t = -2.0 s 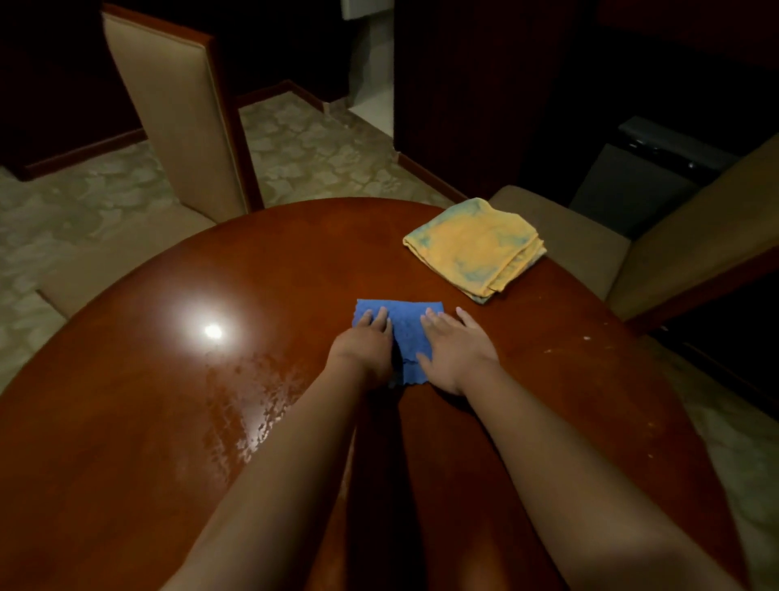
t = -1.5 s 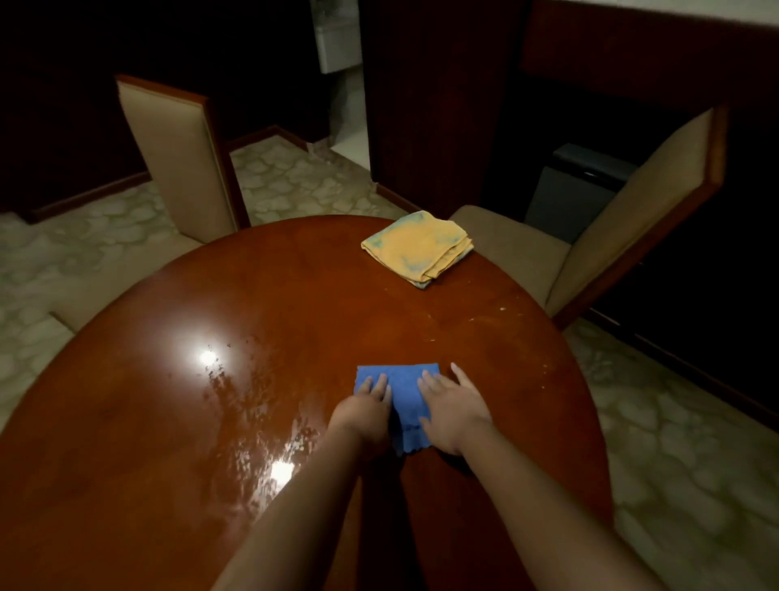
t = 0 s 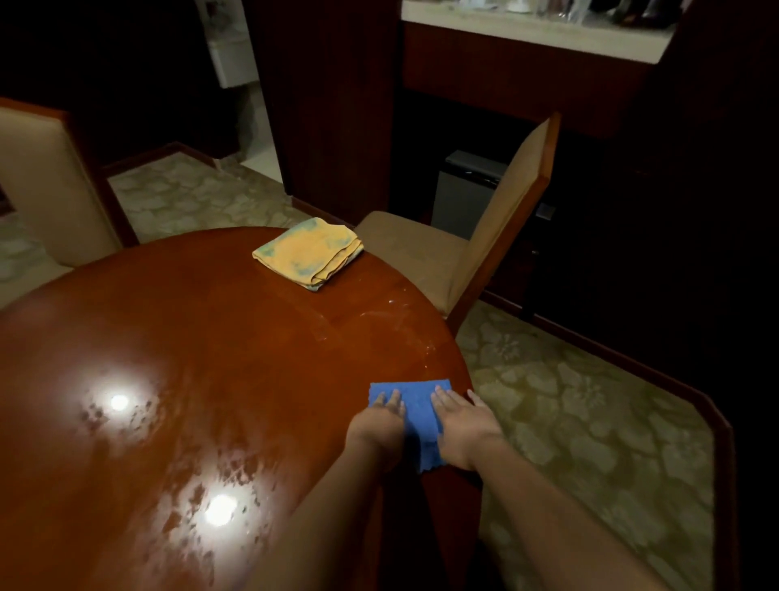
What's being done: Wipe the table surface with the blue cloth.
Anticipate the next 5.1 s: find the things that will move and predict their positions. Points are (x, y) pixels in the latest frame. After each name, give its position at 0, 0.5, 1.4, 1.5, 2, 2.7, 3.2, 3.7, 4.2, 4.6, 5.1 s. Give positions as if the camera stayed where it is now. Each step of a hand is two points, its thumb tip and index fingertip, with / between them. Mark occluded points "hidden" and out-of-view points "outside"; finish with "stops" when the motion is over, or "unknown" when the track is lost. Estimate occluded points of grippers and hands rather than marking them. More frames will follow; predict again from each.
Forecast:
blue cloth: (413, 422) (386, 305) (369, 388) (355, 406) (321, 356) (376, 286) (425, 370) (393, 465) (333, 423) (296, 362) (259, 315)
left hand: (393, 426)/(402, 391) (378, 323)/(376, 292) (352, 403)/(352, 367) (337, 419)/(337, 382) (320, 374)/(307, 340) (373, 296)/(365, 274) (413, 378)/(413, 347) (370, 474)/(376, 430) (318, 436)/(315, 397) (296, 381)/(279, 343) (263, 336)/(245, 299)
right hand: (436, 427)/(431, 386) (404, 309)/(396, 281) (387, 394)/(380, 356) (377, 412)/(368, 372) (340, 357)/(328, 326) (392, 282)/(385, 261) (442, 375)/(442, 341) (413, 473)/(407, 429) (359, 418)/(341, 388) (315, 353)/(295, 334) (272, 311)/(257, 292)

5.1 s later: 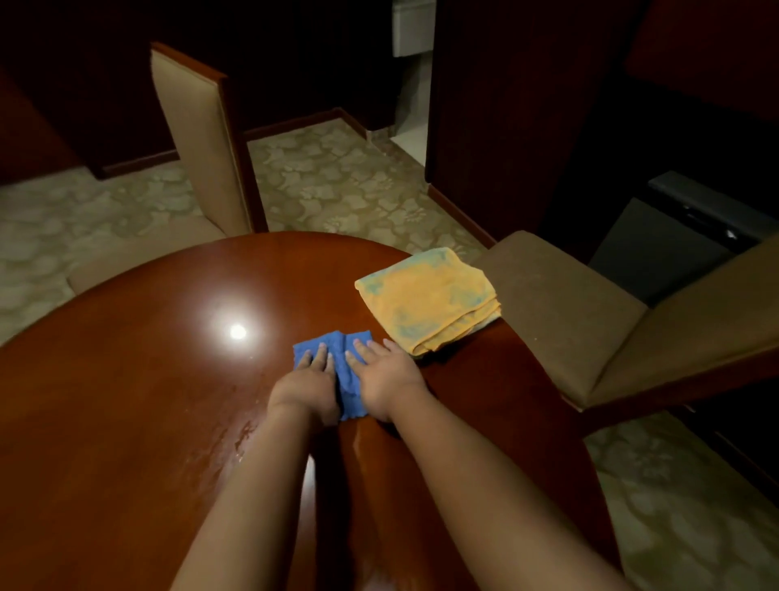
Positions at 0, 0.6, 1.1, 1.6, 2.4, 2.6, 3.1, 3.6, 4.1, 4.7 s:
blue cloth: (338, 373) (408, 436) (499, 501) (501, 431) (499, 382) (496, 392) (504, 420) (510, 377) (565, 501) outside
left hand: (336, 402)/(330, 342) (402, 467)/(398, 398) (454, 506)/(483, 461) (455, 421)/(471, 403) (426, 379)/(435, 381) (428, 383)/(432, 387) (445, 418)/(443, 434) (462, 382)/(460, 391) (503, 492)/(495, 501) outside
right hand: (354, 378)/(346, 341) (434, 447)/(427, 396) (524, 485)/(523, 465) (501, 387)/(505, 359) (462, 356)/(494, 324) (456, 372)/(477, 335) (464, 403)/(475, 357) (468, 374)/(462, 332) (523, 486)/(526, 422) (497, 584)/(519, 509)

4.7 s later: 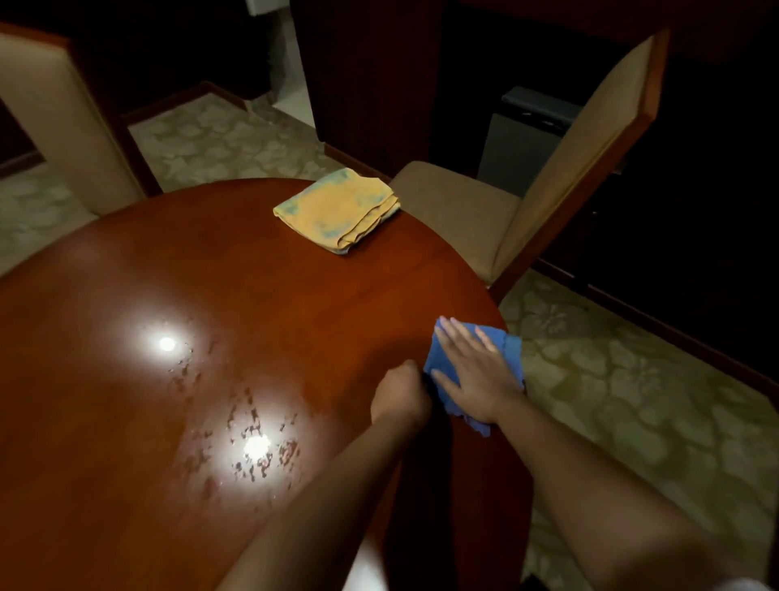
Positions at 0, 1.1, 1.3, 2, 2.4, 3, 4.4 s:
blue cloth: (476, 372) outside outside (466, 552) outside outside outside
left hand: (425, 377)/(418, 383) outside outside (395, 530)/(390, 525) (368, 586)/outside outside outside
right hand: (431, 364)/(439, 324) outside/(430, 499) outside (416, 528)/(440, 456) (395, 572)/(426, 507) outside outside

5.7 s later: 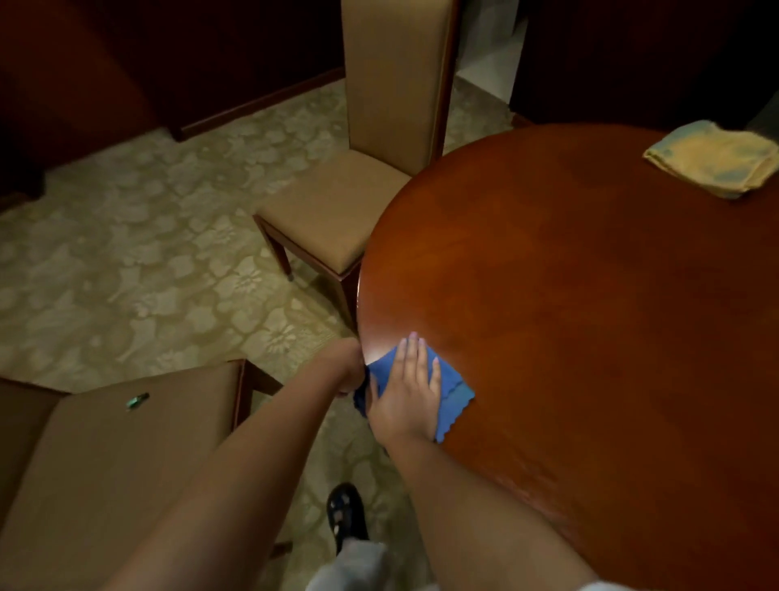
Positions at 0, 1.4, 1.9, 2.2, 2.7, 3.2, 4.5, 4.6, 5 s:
blue cloth: (413, 391) (555, 462) (547, 433) (413, 360) (467, 452) outside (630, 367) (665, 381) (712, 451)
left hand: (349, 373)/(350, 384) (489, 430)/(487, 433) (482, 392)/(480, 396) (356, 337)/(354, 345) (406, 420)/(407, 430) (557, 542)/(557, 558) (562, 342)/(568, 341) (595, 353)/(601, 353) (637, 407)/(635, 412)
right hand: (374, 373)/(410, 348) (520, 436)/(544, 386) (515, 396)/(549, 365) (387, 332)/(420, 305) (431, 420)/(461, 379) (593, 551)/(628, 508) (605, 337)/(620, 307) (640, 349)/(654, 319) (673, 406)/(699, 377)

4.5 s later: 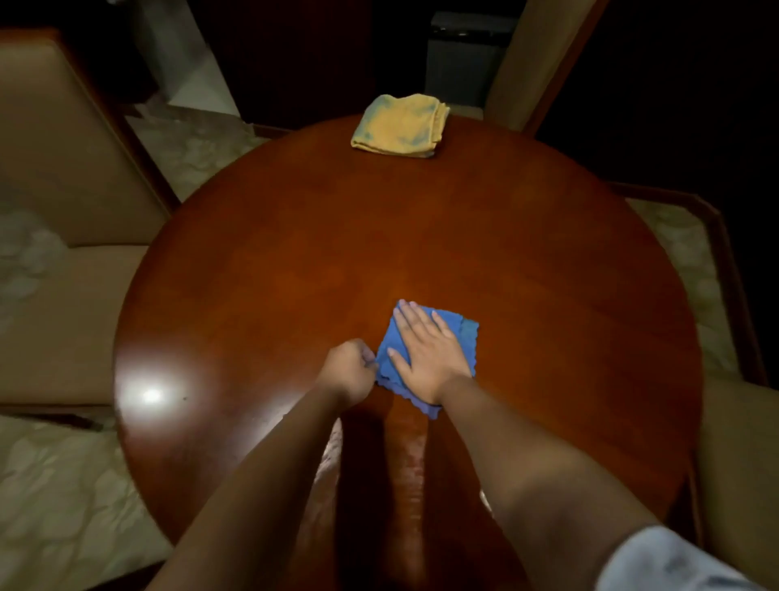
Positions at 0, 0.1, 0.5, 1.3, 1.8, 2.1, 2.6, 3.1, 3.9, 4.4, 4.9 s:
blue cloth: (427, 356) (456, 349) (510, 388) (290, 534) (252, 389) (199, 369) (393, 495) (306, 551) (401, 576) (217, 485) (174, 374)
left hand: (368, 366)/(370, 367) (399, 358)/(400, 359) (449, 387)/(449, 394) (223, 508)/(229, 520) (191, 369)/(195, 380) (125, 377)/(125, 391) (333, 480)/(337, 478) (242, 504)/(241, 502) (324, 563)/(325, 552) (144, 457)/(151, 450) (115, 336)/(130, 343)
right hand: (392, 348)/(395, 303) (423, 339)/(424, 297) (468, 375)/(475, 328) (228, 527)/(278, 444) (212, 365)/(254, 328) (158, 367)/(175, 321) (354, 471)/(388, 414) (259, 528)/(317, 475) (355, 556)/(393, 507) (168, 473)/(224, 432) (144, 348)/(200, 330)

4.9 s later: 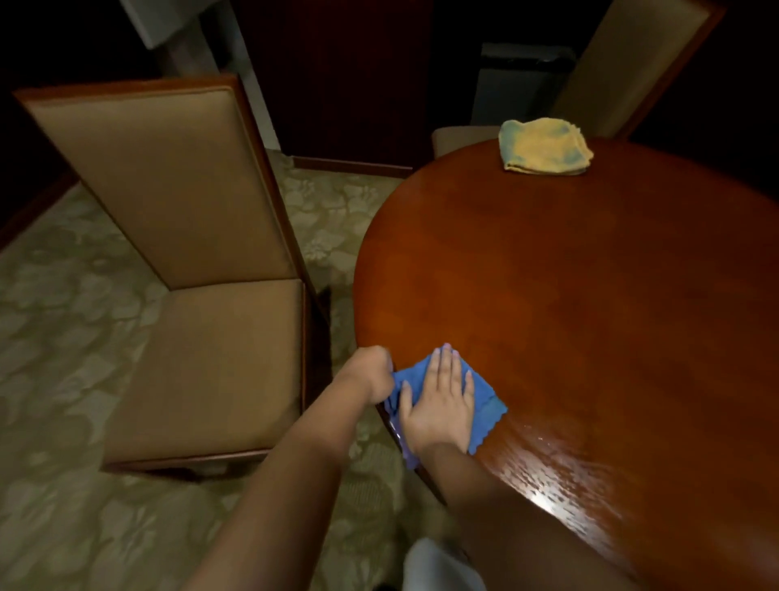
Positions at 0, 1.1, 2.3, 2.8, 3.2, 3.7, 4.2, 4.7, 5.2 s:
blue cloth: (443, 402) (429, 210) (475, 183) (492, 197) (497, 221) (486, 232) (528, 253) (503, 263) (563, 351)
left hand: (379, 370)/(385, 376) (398, 184)/(400, 183) (431, 160)/(430, 175) (428, 162)/(422, 179) (427, 163)/(419, 179) (457, 198)/(458, 208) (501, 227)/(496, 237) (482, 230)/(485, 232) (543, 308)/(553, 304)
right hand: (408, 379)/(440, 356) (409, 190)/(432, 193) (460, 164)/(483, 159) (477, 175)/(506, 170) (482, 196)/(516, 196) (469, 209)/(497, 205) (512, 231)/(534, 222) (484, 239)/(504, 229) (538, 325)/(565, 327)

